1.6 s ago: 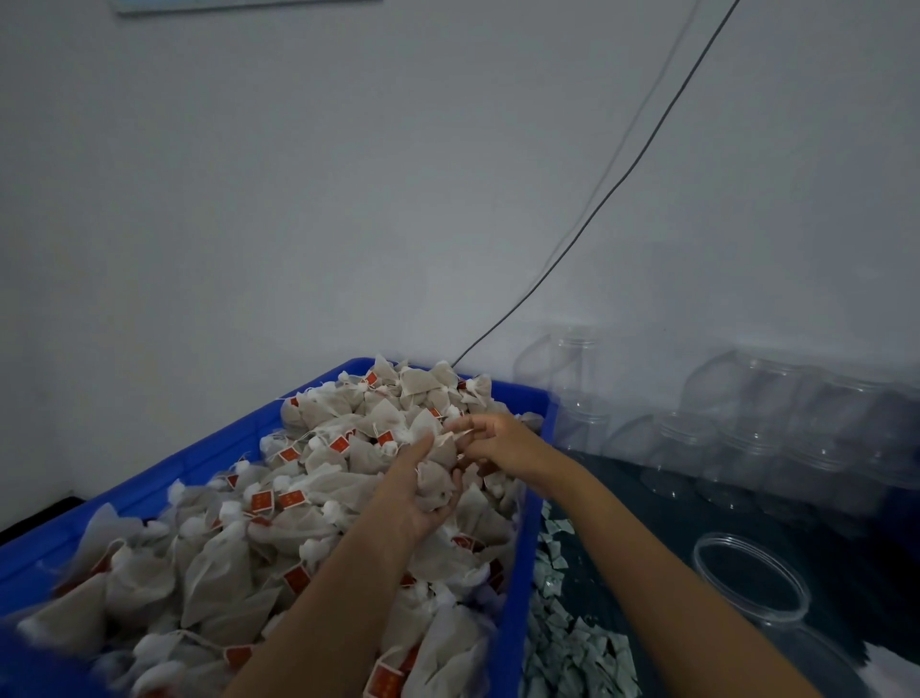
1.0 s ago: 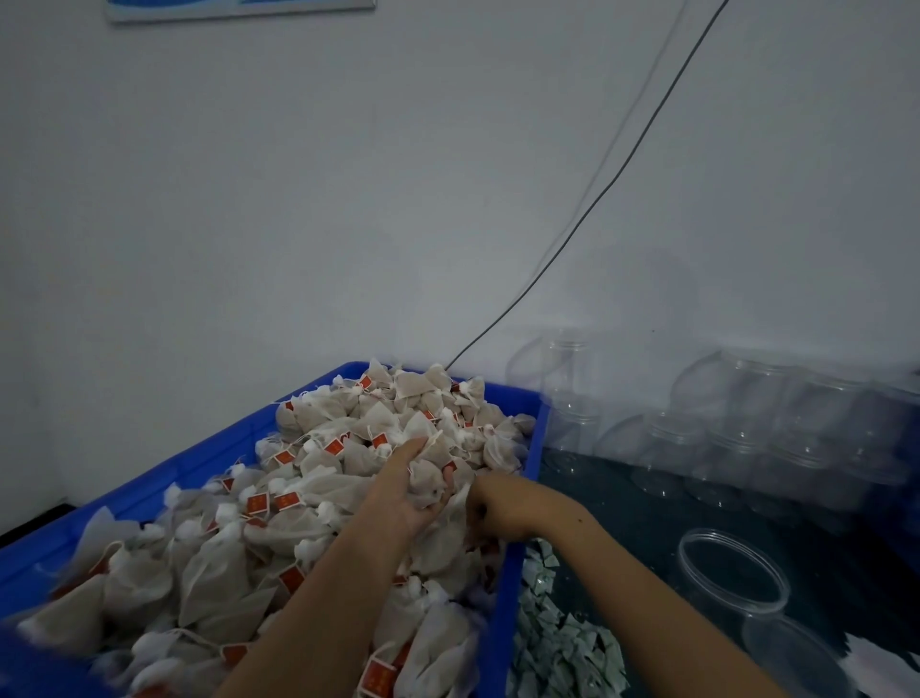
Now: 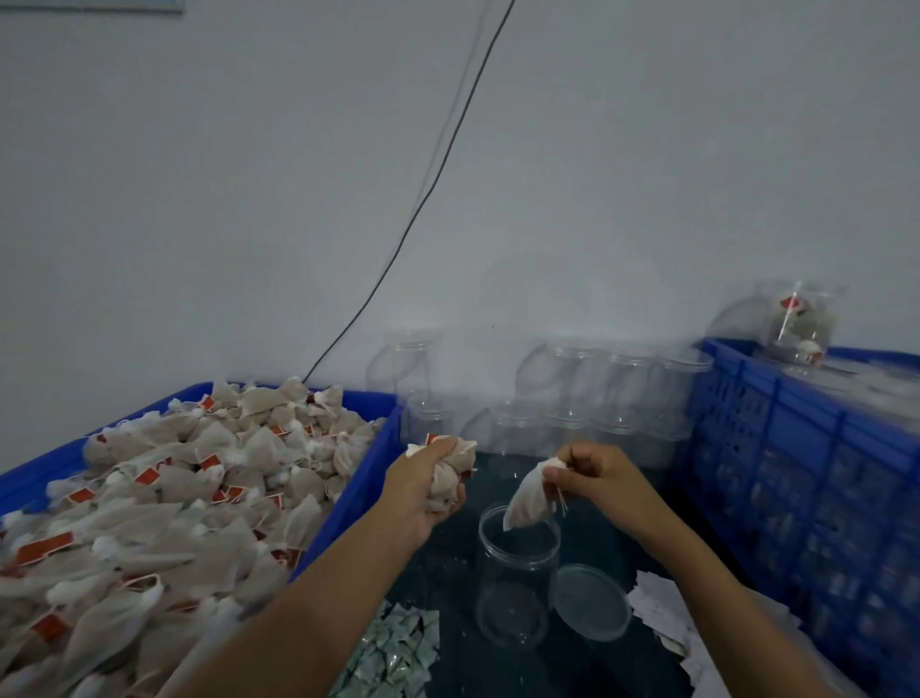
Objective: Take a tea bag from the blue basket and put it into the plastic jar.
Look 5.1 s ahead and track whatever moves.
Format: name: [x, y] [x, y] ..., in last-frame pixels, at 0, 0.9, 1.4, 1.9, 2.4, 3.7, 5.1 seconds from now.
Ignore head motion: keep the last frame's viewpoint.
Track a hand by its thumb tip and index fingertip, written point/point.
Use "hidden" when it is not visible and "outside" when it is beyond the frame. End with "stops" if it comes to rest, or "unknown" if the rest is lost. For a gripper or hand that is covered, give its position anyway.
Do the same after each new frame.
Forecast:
bunch of white tea bags: [443, 471] [479, 474] [470, 478] [478, 489] [457, 481] [496, 485] [517, 568]
white tea bag with red tag: [532, 495] [513, 610] stops
white tea bag with red tag: hidden [547, 436] [508, 567] [508, 567] [508, 567] [508, 567] hidden
white tea bag with red tag: hidden hidden hidden [519, 468] [571, 446] [520, 559] hidden
left hand: [458, 441]/[458, 455] [490, 437]/[491, 446] [477, 445]/[495, 453] [493, 460]/[516, 470] [466, 448]/[480, 452] [497, 463]/[503, 460] [381, 551]/[407, 548]
right hand: [544, 470]/[549, 484] [549, 443]/[547, 429] [520, 475]/[512, 453] [522, 477]/[516, 470] [577, 445]/[570, 448] [543, 467]/[544, 475] [536, 497]/[505, 517]

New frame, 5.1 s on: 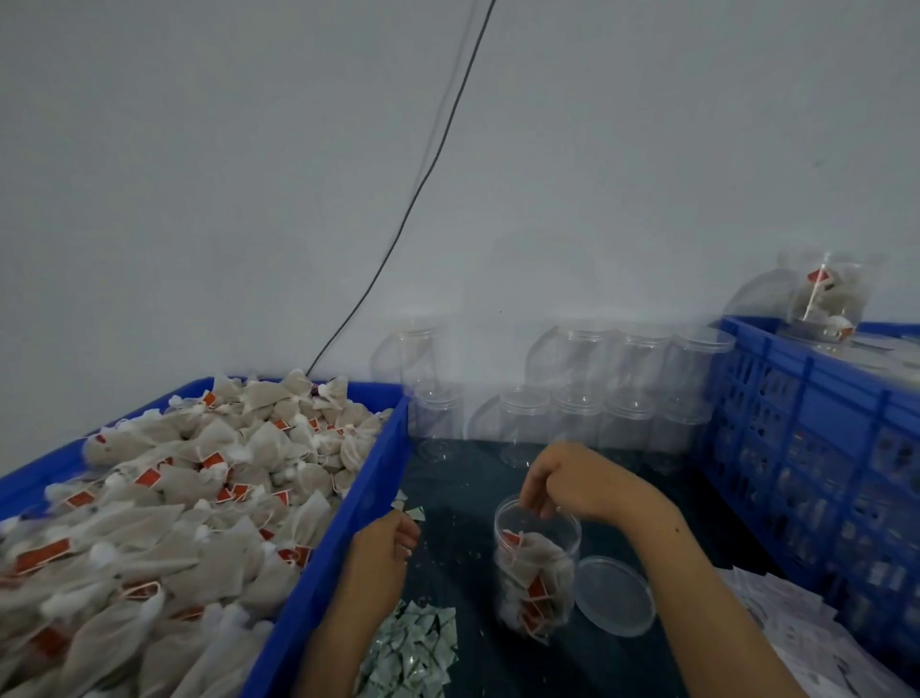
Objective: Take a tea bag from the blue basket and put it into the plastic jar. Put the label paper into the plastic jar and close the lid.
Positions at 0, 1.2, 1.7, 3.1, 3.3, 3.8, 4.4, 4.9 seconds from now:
bunch of white tea bags: [536, 558] [536, 558] [536, 558] [533, 565] [537, 567] [538, 577] [534, 571] [532, 572]
small pale green sachet: hidden [515, 486] [534, 528] [533, 528] [538, 527] [542, 530] stops
white label paper: hidden hidden hidden [702, 566] [640, 516] [531, 537] [528, 555] [524, 556]
left hand: [392, 550]/[419, 546] [517, 485]/[511, 487] [527, 492]/[526, 483] [569, 626]/[519, 536] [573, 631]/[527, 541] [581, 632]/[536, 535] [578, 626]/[523, 536] [574, 620]/[514, 536]
right hand: [553, 489]/[521, 511] [656, 606]/[616, 590] [749, 594]/[719, 556] [723, 554]/[715, 560] [665, 516]/[659, 509] [538, 541]/[529, 532] [623, 512]/[591, 506] [576, 623]/[613, 528]

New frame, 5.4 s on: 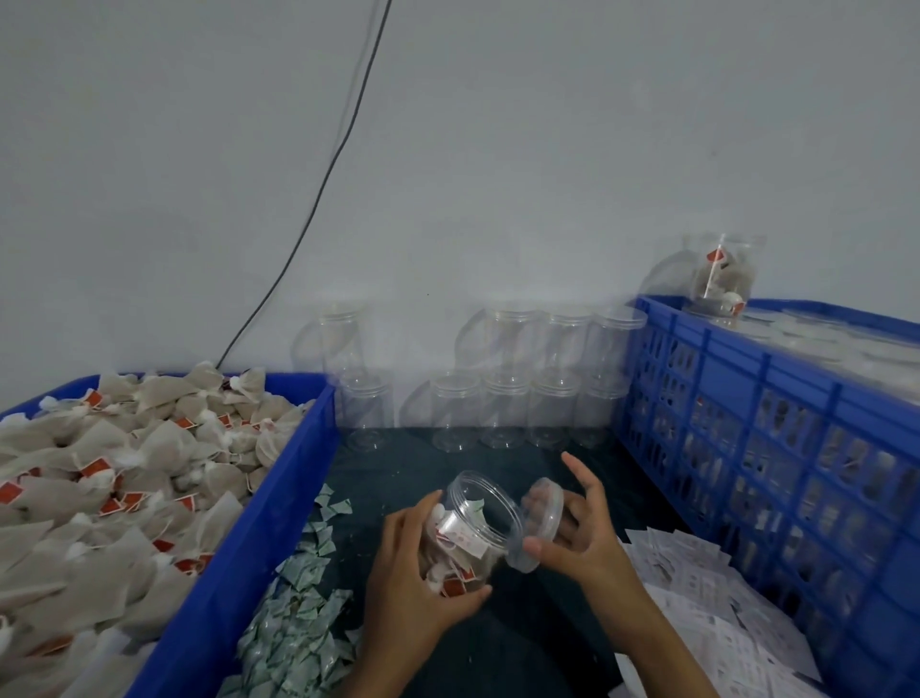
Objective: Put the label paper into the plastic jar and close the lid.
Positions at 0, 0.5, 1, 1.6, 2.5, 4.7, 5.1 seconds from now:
clear plastic jar: [467, 535] [479, 555] [468, 539] [474, 538] [459, 545] [770, 288] [776, 275]
clear round lid: [536, 525] [523, 532] [529, 518] [536, 525] [522, 524] [785, 253] [787, 242]
bunch of white tea bags: [460, 544] [473, 555] [475, 536] [481, 536] [469, 543] [766, 289] [774, 275]
left hand: [496, 603]/[451, 497] [507, 627]/[477, 500] [476, 551]/[459, 505] [485, 567]/[444, 501] [456, 531]/[442, 507] [739, 315]/[726, 303] [601, 368]/[606, 354]
right hand: [516, 556]/[555, 455] [482, 541]/[503, 479] [493, 516]/[516, 465] [513, 506]/[508, 478] [497, 527]/[509, 475] [742, 290]/[799, 286] [752, 290]/[778, 290]

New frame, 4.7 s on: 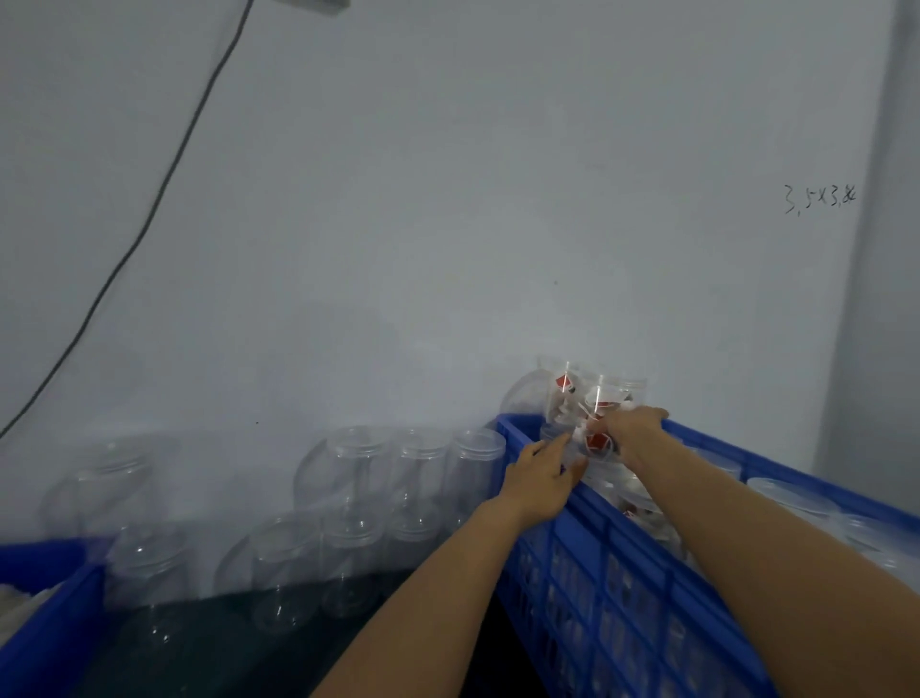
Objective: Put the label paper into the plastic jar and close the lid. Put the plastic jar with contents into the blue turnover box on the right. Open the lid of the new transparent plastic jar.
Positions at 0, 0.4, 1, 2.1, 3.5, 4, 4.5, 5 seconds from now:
clear plastic jar: [285, 576] [285, 576] [285, 576] [257, 618] outside outside outside outside
clear round lid: [283, 538] [283, 538] [283, 538] [274, 570] outside outside outside outside
left hand: [583, 454]/[573, 435] [447, 524]/[454, 503] [262, 605]/[242, 580] [283, 672]/[222, 597] outside outside outside outside
right hand: [587, 421]/[635, 414] [590, 431]/[615, 427] [350, 571]/[339, 554] [279, 668]/[309, 599] outside outside outside outside

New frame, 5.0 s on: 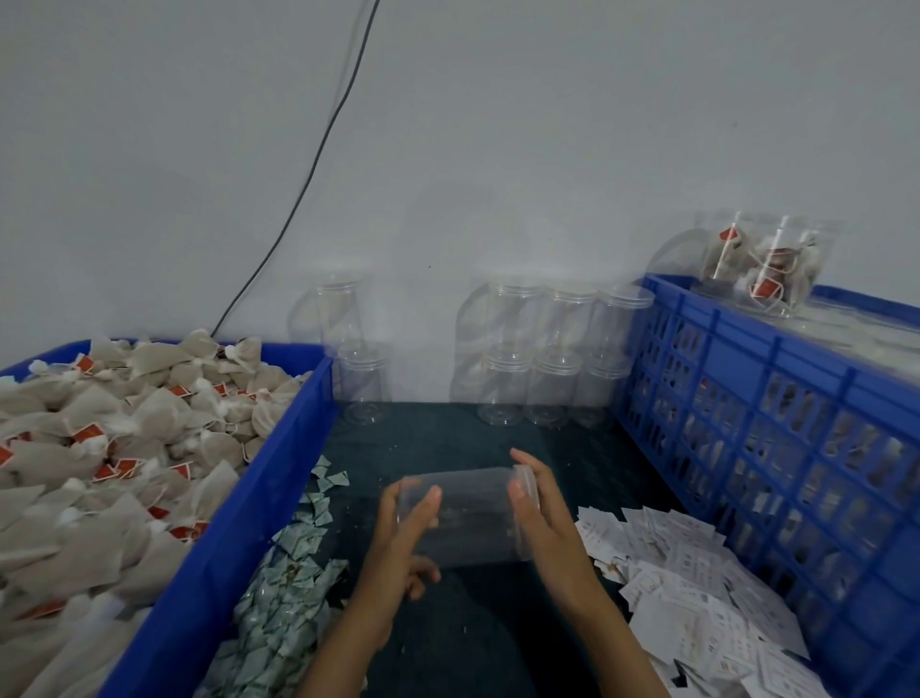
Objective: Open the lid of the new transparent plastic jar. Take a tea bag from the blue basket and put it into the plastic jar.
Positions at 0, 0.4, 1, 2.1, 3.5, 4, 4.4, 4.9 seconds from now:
clear plastic jar: [460, 517] [422, 478] [443, 487] [452, 512] stops
bunch of white tea bags: hidden hidden hidden hidden [127, 509] [76, 427] [97, 476] outside
left hand: [441, 493]/[430, 482] [365, 474]/[423, 498] [397, 487]/[451, 510] [385, 474]/[386, 460] [143, 515]/[133, 486] [87, 409]/[90, 433] [92, 451]/[132, 441] [50, 440]/[46, 440]
right hand: [508, 482]/[501, 452] [558, 467]/[563, 443] [453, 515]/[487, 452] [532, 485]/[522, 456] [216, 461]/[179, 457] [150, 595]/[186, 564] [135, 440]/[146, 427] [87, 544]/[101, 527]

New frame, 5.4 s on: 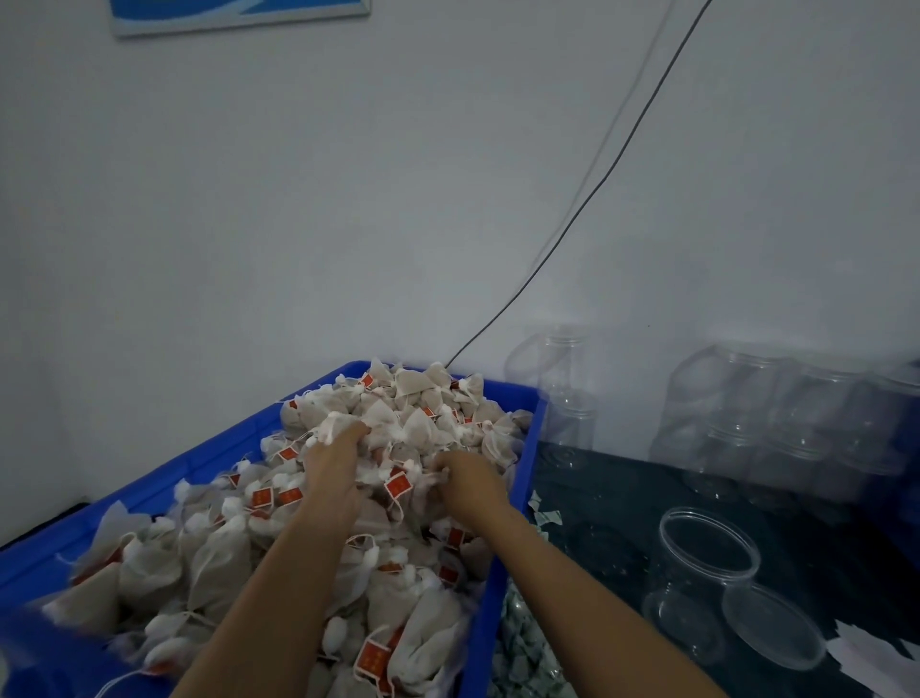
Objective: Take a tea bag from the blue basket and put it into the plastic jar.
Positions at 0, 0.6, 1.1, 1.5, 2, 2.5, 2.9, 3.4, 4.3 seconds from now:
bunch of white tea bags: [339, 430] [430, 465] [407, 446] [493, 435] [616, 455] [665, 476] [697, 494] [648, 465] [628, 473]
white tea bag with red tag: hidden hidden hidden [539, 421] [749, 444] [713, 608] stops
white tea bag with red tag: hidden hidden hidden hidden hidden [814, 466] [847, 509] [822, 555] [822, 555]
white tea bag with red tag: hidden hidden hidden hidden hidden hidden [716, 513] [670, 450] [752, 482]
left hand: [370, 427]/[360, 431] [437, 448]/[446, 446] [429, 446]/[417, 451] [508, 407]/[521, 419] [624, 429]/[621, 438] [696, 451]/[693, 467] [721, 478]/[721, 478] [658, 447]/[651, 440] [660, 460]/[648, 443]
right hand: [442, 477]/[430, 475] [471, 429]/[463, 425] [437, 467]/[441, 453] [517, 446]/[530, 408] [744, 420]/[736, 416] [726, 466]/[717, 470] [735, 471]/[739, 473] [708, 482]/[706, 456] [743, 473]/[759, 469]

